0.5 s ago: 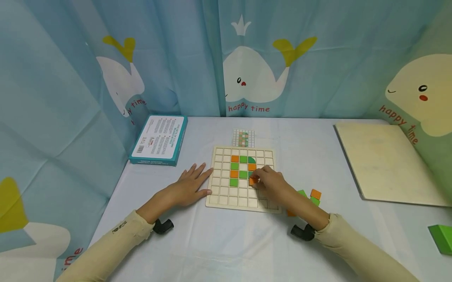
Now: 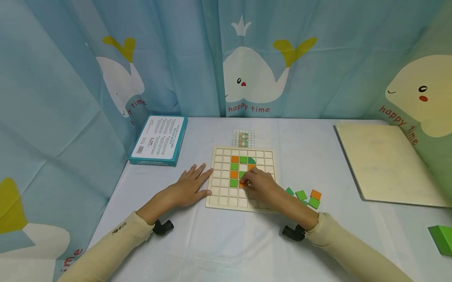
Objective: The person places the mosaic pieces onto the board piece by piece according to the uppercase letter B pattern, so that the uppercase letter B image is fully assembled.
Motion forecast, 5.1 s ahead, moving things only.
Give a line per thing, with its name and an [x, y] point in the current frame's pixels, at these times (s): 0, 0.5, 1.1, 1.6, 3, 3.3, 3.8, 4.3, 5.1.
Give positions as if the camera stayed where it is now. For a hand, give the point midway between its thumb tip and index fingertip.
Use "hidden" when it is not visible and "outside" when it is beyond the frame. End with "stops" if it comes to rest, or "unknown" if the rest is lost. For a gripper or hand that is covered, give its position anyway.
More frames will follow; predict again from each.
green quarter-circle tile: [290, 191] [289, 188] [288, 185] [289, 181] [253, 183] stops
orange square tile: [316, 195] [316, 195] [316, 195] [316, 195] [316, 195] [316, 195] [316, 195] [314, 191] [312, 186]
right hand: [252, 186] [274, 183] [298, 188] [296, 182] [261, 186] [259, 188] [260, 189] [301, 187] [321, 188]

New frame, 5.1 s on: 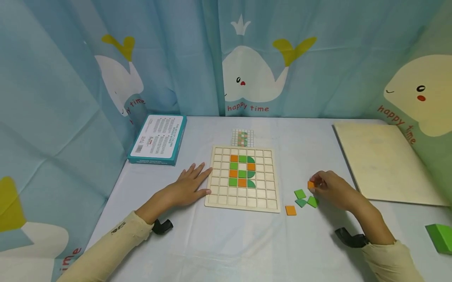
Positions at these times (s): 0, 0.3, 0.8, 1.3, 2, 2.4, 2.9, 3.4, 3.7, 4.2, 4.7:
orange square tile: [311, 185] [305, 178] [270, 175] [235, 191] stops
green square tile: [299, 193] [299, 193] [299, 193] [299, 193] [299, 193] [299, 193] [296, 190] [292, 186] [292, 185] [279, 182] [256, 192]
right hand: [320, 187] [313, 180] [280, 175] [244, 192] [242, 194] [245, 193] [297, 189] [301, 188] [300, 186] [288, 184] [266, 195]

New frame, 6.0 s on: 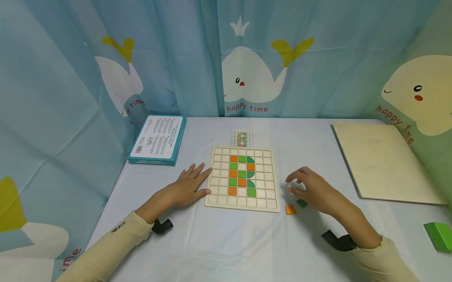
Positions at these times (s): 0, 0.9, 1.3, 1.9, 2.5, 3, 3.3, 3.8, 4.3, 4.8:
green square tile: hidden [311, 194] [304, 189] [261, 183] [231, 200] stops
orange square tile: [290, 210] [290, 210] [290, 210] [290, 210] [290, 210] [290, 210] [290, 209] [289, 209] [288, 204] [276, 188]
right hand: [296, 188] [321, 196] [313, 191] [270, 186] [242, 203] [251, 204] [280, 205] [298, 211] [297, 206] [285, 190]

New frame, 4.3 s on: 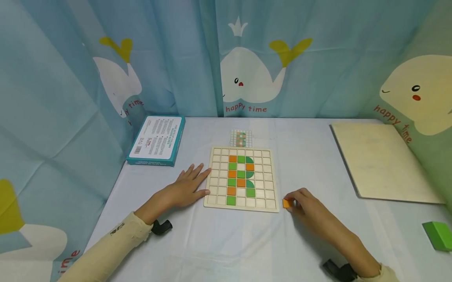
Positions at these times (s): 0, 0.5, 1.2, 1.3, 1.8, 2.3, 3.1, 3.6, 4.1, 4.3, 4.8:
orange square tile: [287, 204] [275, 188] [242, 201] stops
green quarter-circle tile: [301, 201] [301, 201] [301, 201] [301, 201] [301, 201] [301, 201] [300, 198] [297, 196] [282, 195] [266, 202] hidden
right hand: [296, 206] [284, 191] [252, 205] [252, 204] [261, 201] [304, 199] [309, 200] [304, 199] [289, 198] [275, 203] unknown

